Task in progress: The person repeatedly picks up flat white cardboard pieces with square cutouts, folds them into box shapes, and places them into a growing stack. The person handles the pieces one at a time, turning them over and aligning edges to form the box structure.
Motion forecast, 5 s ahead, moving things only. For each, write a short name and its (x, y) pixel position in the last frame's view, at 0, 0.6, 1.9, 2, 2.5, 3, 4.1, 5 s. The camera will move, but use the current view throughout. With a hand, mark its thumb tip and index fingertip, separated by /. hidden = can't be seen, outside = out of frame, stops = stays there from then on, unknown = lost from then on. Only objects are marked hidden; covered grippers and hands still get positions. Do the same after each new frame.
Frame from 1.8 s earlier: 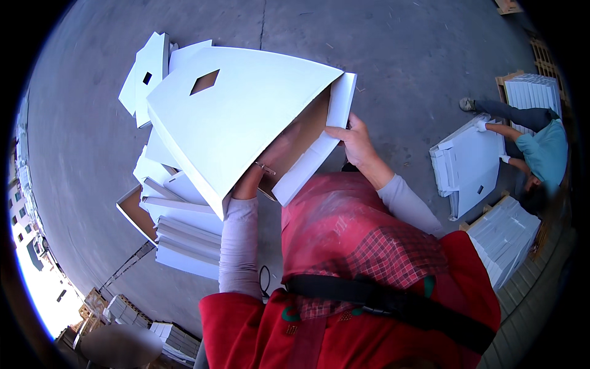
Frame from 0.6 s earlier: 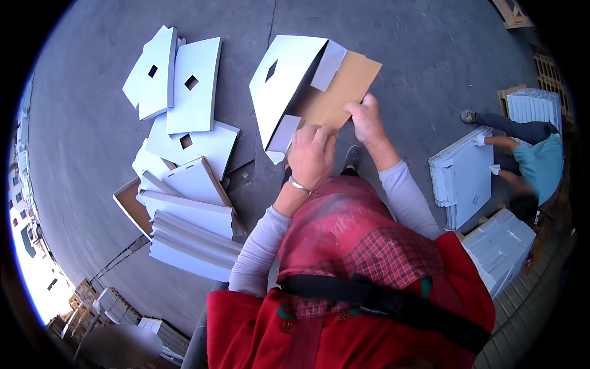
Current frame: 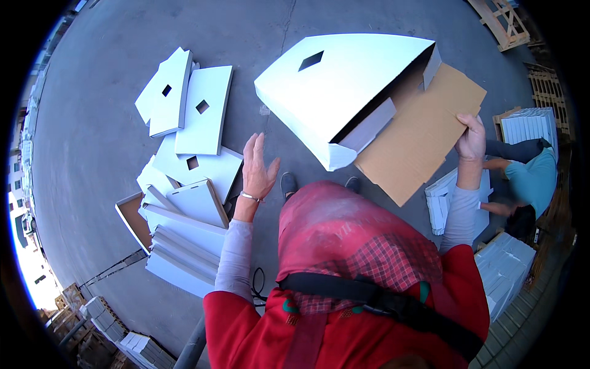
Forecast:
white cardboard box with square cutout: (364, 103) (367, 83) (235, 36) (235, 41) (229, 46) (213, 107) (335, 136) (435, 169)
left hand: (277, 159)/(261, 135) (300, 100)/(300, 87) (127, 131)/(121, 110) (101, 176)/(95, 156) (91, 158)/(70, 160) (316, 178)/(313, 152) (366, 174)/(366, 169) (299, 261)/(297, 259)
right hand: (462, 113)/(457, 95) (505, 111)/(487, 86) (373, 100)/(381, 108) (379, 91)/(389, 99) (375, 96)/(377, 89) (341, 151)/(343, 137) (389, 162)/(390, 156) (448, 235)/(448, 235)

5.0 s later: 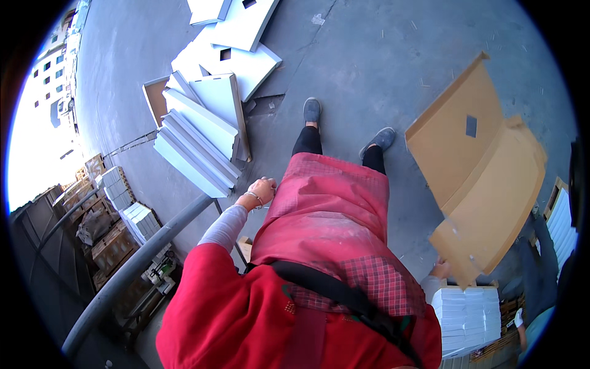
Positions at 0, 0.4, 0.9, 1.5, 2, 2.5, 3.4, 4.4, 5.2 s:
white cardboard box with square cutout: (479, 175) (435, 150) stops
white cardboard box with square cutout: (187, 166) (187, 166) (187, 166) (185, 163) (210, 160) (211, 178) (269, 175) (240, 135) (242, 153)
left hand: (273, 189)/(273, 186) (259, 180)/(259, 178) (194, 160)/(189, 157) (171, 134)/(169, 136) (190, 174)/(188, 174) (190, 225)/(190, 221) (177, 258)/(174, 262) (207, 144)/(222, 146) (206, 155)/(216, 157)
right hand: (448, 255)/(448, 255) (412, 224)/(413, 221) (346, 195)/(353, 190) (286, 177)/(291, 172) (212, 148)/(223, 143) (188, 180)/(197, 153) (289, 241)/(311, 234) (238, 196)/(235, 181) (232, 217)/(234, 199)

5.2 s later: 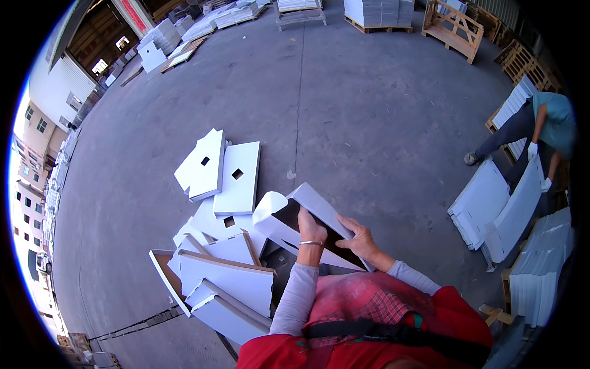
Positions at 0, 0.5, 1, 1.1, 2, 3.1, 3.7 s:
white cardboard box with square cutout: (309, 231) (293, 247) (304, 236) (301, 237) (307, 227) (337, 224) (329, 222)
left hand: (304, 199)/(313, 196) (296, 217)/(306, 212) (273, 224)/(283, 216) (275, 222)/(286, 213) (284, 218)/(296, 208) (326, 198)/(332, 195) (320, 273)/(312, 242)
right hand: (338, 244)/(339, 214) (342, 257)/(336, 230) (336, 254)/(332, 233) (336, 254)/(333, 233) (339, 241)/(338, 221) (370, 218)/(365, 206) (383, 202)/(378, 191)

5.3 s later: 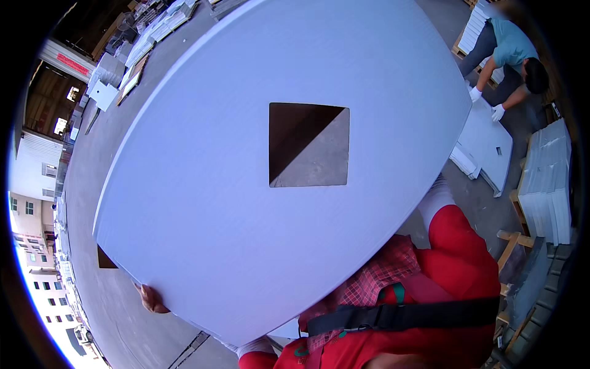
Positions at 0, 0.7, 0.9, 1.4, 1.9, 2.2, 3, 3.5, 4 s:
white cardboard box with square cutout: (277, 166) (247, 183) (252, 200) (262, 228) (258, 242) (271, 264) (277, 257) (281, 260) (281, 253)
left hand: (137, 274)/(136, 258) (203, 211)/(191, 196) (282, 200)/(285, 193) (269, 168)/(271, 164) (280, 170)/(283, 173) (267, 172)/(274, 171) (278, 186)/(284, 180) (292, 209)/(288, 197) (286, 197)/(279, 202)
right hand: (381, 141)/(384, 134) (362, 149)/(361, 149) (340, 188)/(342, 192) (335, 215)/(335, 212) (327, 221)/(327, 215) (330, 221)/(328, 214) (348, 213)/(337, 188) (351, 221)/(339, 197) (335, 229)/(331, 192)

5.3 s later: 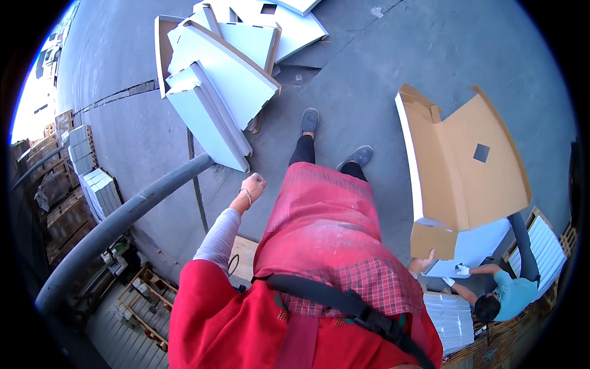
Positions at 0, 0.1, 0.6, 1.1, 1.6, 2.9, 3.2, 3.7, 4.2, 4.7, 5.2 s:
white cardboard box with square cutout: (461, 171) (453, 173) (399, 162) stops
white cardboard box with square cutout: (229, 74) (229, 74) (241, 64) (238, 63) (270, 52) (297, 80) (278, 103) (273, 115) (299, 129) (361, 153) (420, 181)
left hand: (264, 180)/(261, 182) (264, 166)/(261, 167) (270, 91)/(273, 84) (264, 88)/(271, 83) (266, 98)/(274, 93) (272, 189)/(289, 183) (273, 202)/(288, 193) (254, 223)/(263, 211) (270, 211)/(276, 196) (319, 217)/(327, 211) (371, 211)/(375, 206)
right hand: (430, 248)/(433, 244) (419, 254)/(424, 251) (408, 265)/(415, 266) (382, 225)/(386, 225) (373, 165)/(376, 163) (363, 176)/(364, 165) (361, 177)/(367, 164) (359, 184)/(365, 165) (376, 197)/(381, 174) (394, 187)/(392, 160) (416, 182)/(444, 159)

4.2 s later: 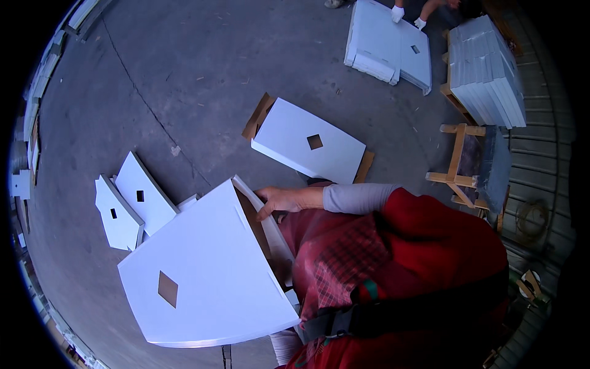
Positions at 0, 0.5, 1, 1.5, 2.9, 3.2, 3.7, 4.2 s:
white cardboard box with square cutout: (207, 272) (212, 248) (226, 206) (212, 213) (160, 315) (166, 296) (172, 307) (190, 328)
left hand: (291, 284)/(284, 276) (280, 258)/(275, 252) (282, 214)/(277, 212) (270, 253)/(230, 251) (105, 310)/(105, 311) (110, 326)/(109, 321) (148, 290)/(134, 276) (176, 262)/(156, 245)
right hand: (257, 222)/(249, 211) (253, 204)/(246, 196) (251, 183)/(237, 155) (231, 171)/(215, 158) (252, 254)/(205, 218) (226, 242)/(190, 235) (131, 225)/(92, 198) (163, 254)/(115, 257)

